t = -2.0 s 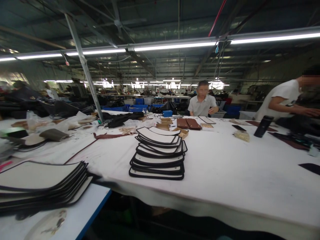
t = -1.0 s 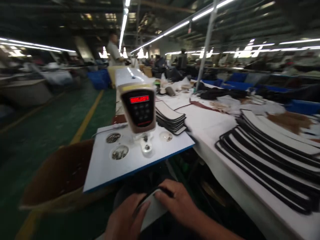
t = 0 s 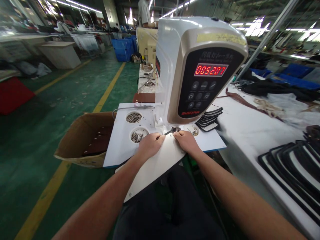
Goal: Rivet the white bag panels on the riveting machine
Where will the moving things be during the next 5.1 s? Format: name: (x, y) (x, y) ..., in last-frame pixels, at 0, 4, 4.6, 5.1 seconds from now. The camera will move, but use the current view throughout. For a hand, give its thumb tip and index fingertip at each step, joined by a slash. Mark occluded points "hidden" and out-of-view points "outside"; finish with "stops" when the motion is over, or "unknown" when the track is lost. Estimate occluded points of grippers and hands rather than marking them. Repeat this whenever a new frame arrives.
white bag panel with black trim: (153, 167) (211, 110) stops
white bag panel with black trim: hidden (257, 182) (186, 175) (186, 154)
left hand: (165, 136)/(160, 144) (177, 198)/(176, 189) (172, 156)/(173, 162) (166, 134)/(162, 142)
right hand: (175, 132)/(179, 141) (301, 154)/(294, 136) (184, 154)/(185, 160) (176, 132)/(180, 139)

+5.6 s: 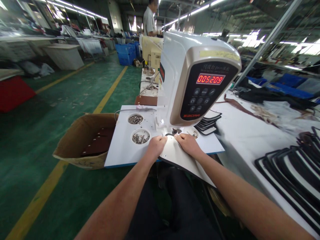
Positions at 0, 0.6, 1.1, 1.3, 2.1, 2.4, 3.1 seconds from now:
white bag panel with black trim: (184, 159) (164, 181) (165, 171) (165, 174) (188, 168) (192, 161) (188, 156)
left hand: (167, 137)/(163, 145) (170, 148)/(167, 156) (168, 137)/(166, 146) (169, 138)/(168, 146) (178, 159)/(178, 161) (169, 150)/(168, 154) (166, 136)/(163, 144)
right hand: (176, 135)/(182, 144) (182, 145)/(180, 148) (177, 133)/(180, 142) (177, 134)/(181, 142) (178, 155)/(178, 155) (179, 144)/(184, 150) (177, 135)/(182, 142)

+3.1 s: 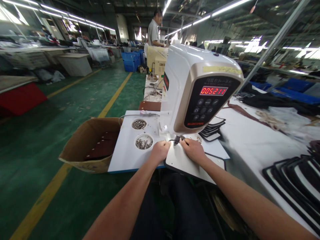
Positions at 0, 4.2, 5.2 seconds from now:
white bag panel with black trim: (193, 163) (218, 123) (218, 123)
white bag panel with black trim: hidden outside (191, 163)
left hand: (170, 142)/(167, 150) (185, 191)/(182, 187) (172, 143)/(169, 151)
right hand: (181, 141)/(186, 148) (233, 175)/(227, 161) (180, 140)/(186, 149)

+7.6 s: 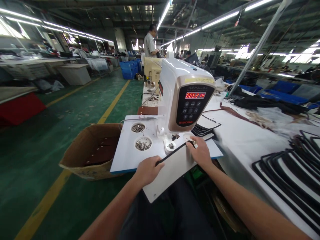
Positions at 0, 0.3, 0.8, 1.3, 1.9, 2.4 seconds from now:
white bag panel with black trim: (170, 170) (184, 166) (189, 165) (186, 161) (170, 183) (168, 186)
left hand: (164, 163)/(161, 167) (169, 161)/(167, 161) (168, 147)/(165, 156) (168, 141)/(165, 150) (168, 157)/(166, 164) (169, 151)/(167, 159)
right hand: (187, 142)/(189, 139) (179, 156)/(180, 158) (176, 147)/(178, 151) (176, 141)/(180, 148) (184, 158)/(186, 148) (177, 146)/(179, 152)

